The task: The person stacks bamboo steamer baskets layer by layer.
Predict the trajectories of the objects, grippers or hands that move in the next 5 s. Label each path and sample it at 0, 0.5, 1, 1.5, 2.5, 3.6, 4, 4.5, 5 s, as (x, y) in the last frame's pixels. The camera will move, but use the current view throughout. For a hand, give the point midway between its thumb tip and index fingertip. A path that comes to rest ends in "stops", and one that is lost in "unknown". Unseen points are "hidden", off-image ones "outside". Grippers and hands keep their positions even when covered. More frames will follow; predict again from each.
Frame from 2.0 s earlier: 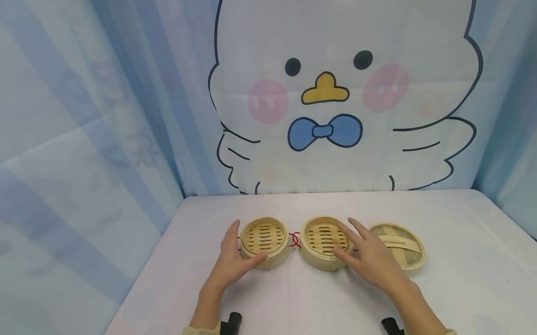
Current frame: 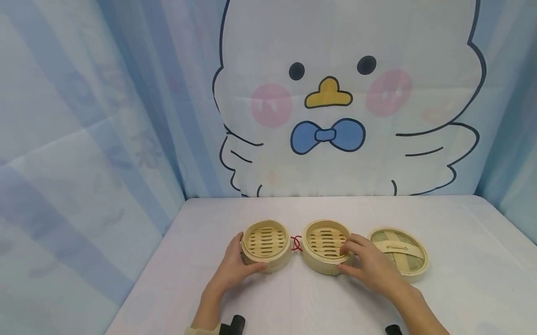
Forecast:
bamboo steamer basket with red handles: (327, 246) (326, 244) (326, 237) (320, 225) (292, 215) (274, 222) (268, 227) (263, 230) (262, 232)
right hand: (339, 261) (337, 255) (337, 249) (332, 239) (304, 229) (286, 236) (280, 239) (275, 243) (272, 246)

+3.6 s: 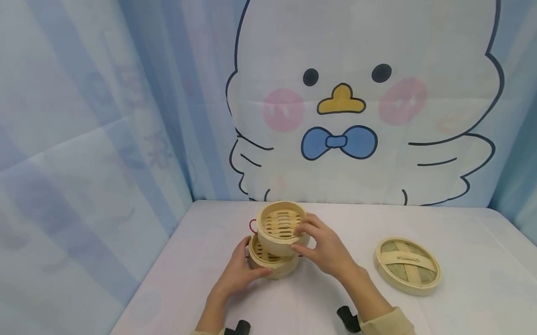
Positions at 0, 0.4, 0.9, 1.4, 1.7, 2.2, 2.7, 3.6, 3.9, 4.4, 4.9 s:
bamboo steamer basket with red handles: (283, 227) (277, 231) (272, 235) (271, 237) stops
left hand: (263, 251) (263, 250) (263, 249) (265, 250) (265, 250) (265, 250) (265, 250) (255, 241) (257, 238) (259, 236) (261, 236)
right hand: (295, 241) (289, 244) (284, 248) (281, 251) (280, 251) (280, 252) (279, 250) (280, 243) (288, 241) (300, 237) (321, 233)

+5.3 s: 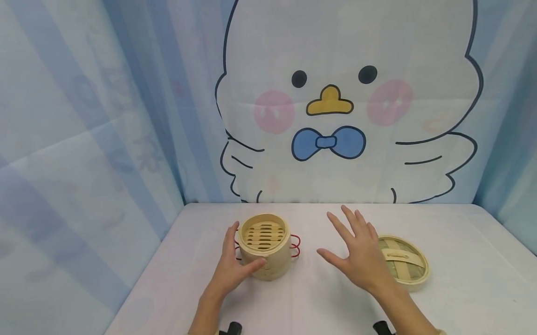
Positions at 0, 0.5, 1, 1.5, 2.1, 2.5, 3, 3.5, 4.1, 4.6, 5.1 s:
right hand: (324, 231) (336, 232) (347, 235) (362, 237) (376, 241) (380, 244) (385, 248) (389, 253) (392, 256) stops

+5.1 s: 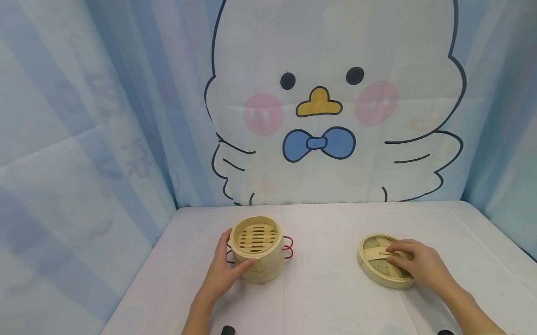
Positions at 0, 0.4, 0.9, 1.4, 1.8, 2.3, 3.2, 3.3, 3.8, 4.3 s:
woven bamboo steamer lid: (388, 260) (388, 259) (389, 259) (387, 253) (383, 248) (378, 244) (366, 238) (365, 238) (357, 234) (344, 231)
right hand: (386, 255) (386, 255) (388, 254) (388, 249) (384, 244) (380, 239) (371, 232) (370, 232) (361, 229) (349, 226)

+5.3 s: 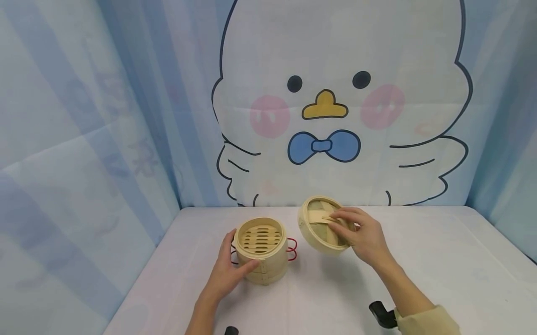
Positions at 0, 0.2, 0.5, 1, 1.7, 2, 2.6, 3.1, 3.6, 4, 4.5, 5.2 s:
woven bamboo steamer lid: (326, 224) (322, 223) (315, 222) (303, 219) (290, 219) (284, 219) (274, 222) (266, 223) (262, 226) (259, 227) stops
right hand: (332, 220) (327, 219) (320, 218) (308, 214) (295, 215) (289, 215) (279, 217) (271, 217) (265, 220) (262, 220) (261, 221) (258, 222)

